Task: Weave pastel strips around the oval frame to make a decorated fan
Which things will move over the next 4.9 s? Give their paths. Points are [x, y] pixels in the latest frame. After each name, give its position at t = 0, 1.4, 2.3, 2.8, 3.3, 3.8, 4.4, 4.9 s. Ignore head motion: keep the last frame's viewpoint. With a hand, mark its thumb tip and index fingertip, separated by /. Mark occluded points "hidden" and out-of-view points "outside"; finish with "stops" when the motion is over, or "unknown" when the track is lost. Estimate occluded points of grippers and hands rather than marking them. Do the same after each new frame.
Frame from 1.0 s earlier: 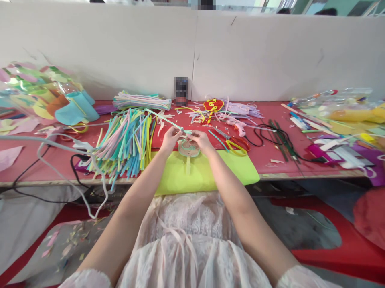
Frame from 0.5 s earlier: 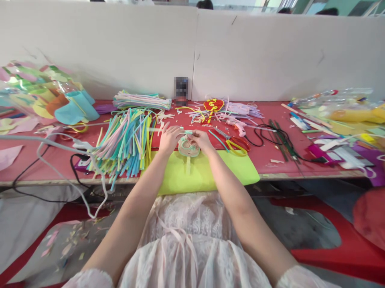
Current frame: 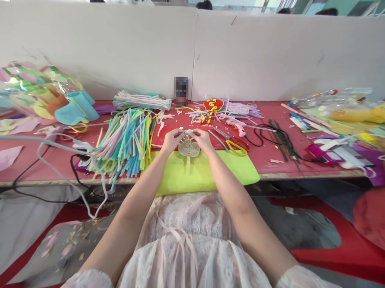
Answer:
mint green pipe cleaner: [186, 134] [193, 131] [198, 139] [195, 143] [194, 143] [193, 146] [197, 146] [198, 146]
left hand: [184, 134]/[186, 134] [192, 128]/[188, 132] [197, 128]/[192, 128] [194, 132]/[188, 129] [192, 133]/[187, 129] [185, 136]/[186, 133] [185, 138]/[186, 137] [186, 140]/[185, 142]
right hand: [190, 132]/[190, 134] [197, 127]/[195, 128] [197, 127]/[195, 128] [193, 131]/[191, 132] [191, 132]/[189, 133] [191, 133]/[189, 135] [189, 137]/[190, 140] [189, 139]/[190, 142]

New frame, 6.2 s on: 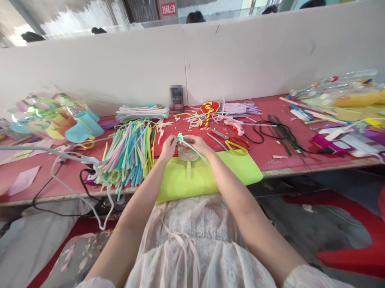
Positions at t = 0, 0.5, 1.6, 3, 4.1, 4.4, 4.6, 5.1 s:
mint green pipe cleaner: [191, 147] [193, 130] [192, 131] [192, 136] [192, 133] [196, 124] [199, 119] [199, 120]
left hand: [177, 138]/[177, 143] [178, 138]/[179, 143] [180, 142]/[181, 144] [180, 143]/[181, 145] [181, 143]/[181, 144] [182, 134]/[183, 134] [183, 128]/[183, 127] [186, 131]/[186, 130]
right hand: [184, 146]/[181, 141] [189, 135]/[187, 138] [185, 140]/[183, 139] [184, 146]/[183, 144] [184, 142]/[184, 142] [188, 128]/[187, 131] [193, 121]/[192, 123] [193, 122]/[192, 126]

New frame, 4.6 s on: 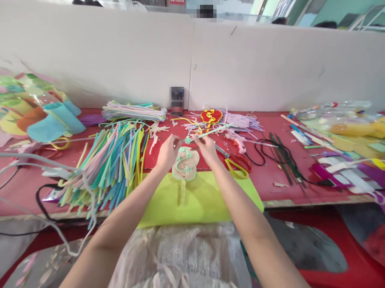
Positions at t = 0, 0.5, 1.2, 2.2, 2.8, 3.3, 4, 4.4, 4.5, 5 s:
mint green pipe cleaner: [202, 135] [202, 135] [196, 142] [195, 142] [198, 140] [200, 139] [196, 133] [185, 130] [186, 128] [187, 126]
left hand: [181, 143]/[182, 142] [185, 146]/[185, 144] [180, 144]/[180, 146] [182, 144]/[182, 149] [181, 142]/[182, 147] [182, 144]/[184, 141] [182, 146]/[181, 146] [180, 147]/[179, 149] [180, 147]/[179, 149] [180, 144]/[179, 142]
right hand: [195, 137]/[192, 138] [194, 138]/[192, 140] [187, 140]/[185, 141] [186, 144]/[187, 147] [187, 142]/[187, 144] [188, 140]/[189, 144] [185, 141]/[186, 145] [184, 142]/[185, 146] [183, 142]/[185, 146] [185, 138]/[186, 141]

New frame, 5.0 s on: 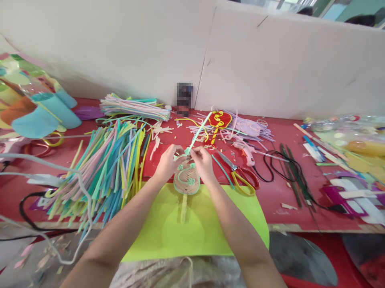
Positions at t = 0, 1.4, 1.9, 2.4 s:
mint green pipe cleaner: [196, 137] [199, 142] [199, 144] [200, 145]

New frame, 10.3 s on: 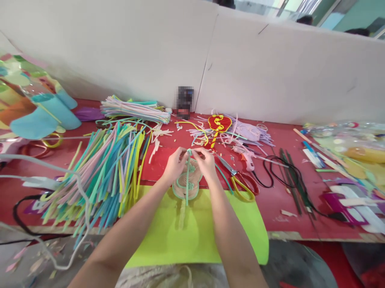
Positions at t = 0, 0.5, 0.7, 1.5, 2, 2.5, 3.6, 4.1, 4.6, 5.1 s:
mint green pipe cleaner: [188, 170] [188, 173] [189, 173] [190, 176] [193, 172] [194, 173] [197, 173] [196, 172] [190, 156] [191, 163]
left hand: [188, 154]/[189, 154] [188, 157]/[189, 158] [188, 156]/[190, 156] [185, 160]/[188, 159] [185, 157]/[187, 156] [187, 158]/[188, 157] [188, 158]/[190, 160] [188, 155]/[186, 160] [185, 153]/[184, 158] [188, 160]/[189, 163]
right hand: [194, 152]/[192, 152] [195, 154]/[193, 155] [196, 153]/[193, 155] [193, 158]/[191, 159] [193, 154]/[192, 156] [192, 155]/[191, 156] [193, 155]/[192, 157] [192, 154]/[191, 156] [191, 157]/[191, 158] [193, 165]/[194, 166]

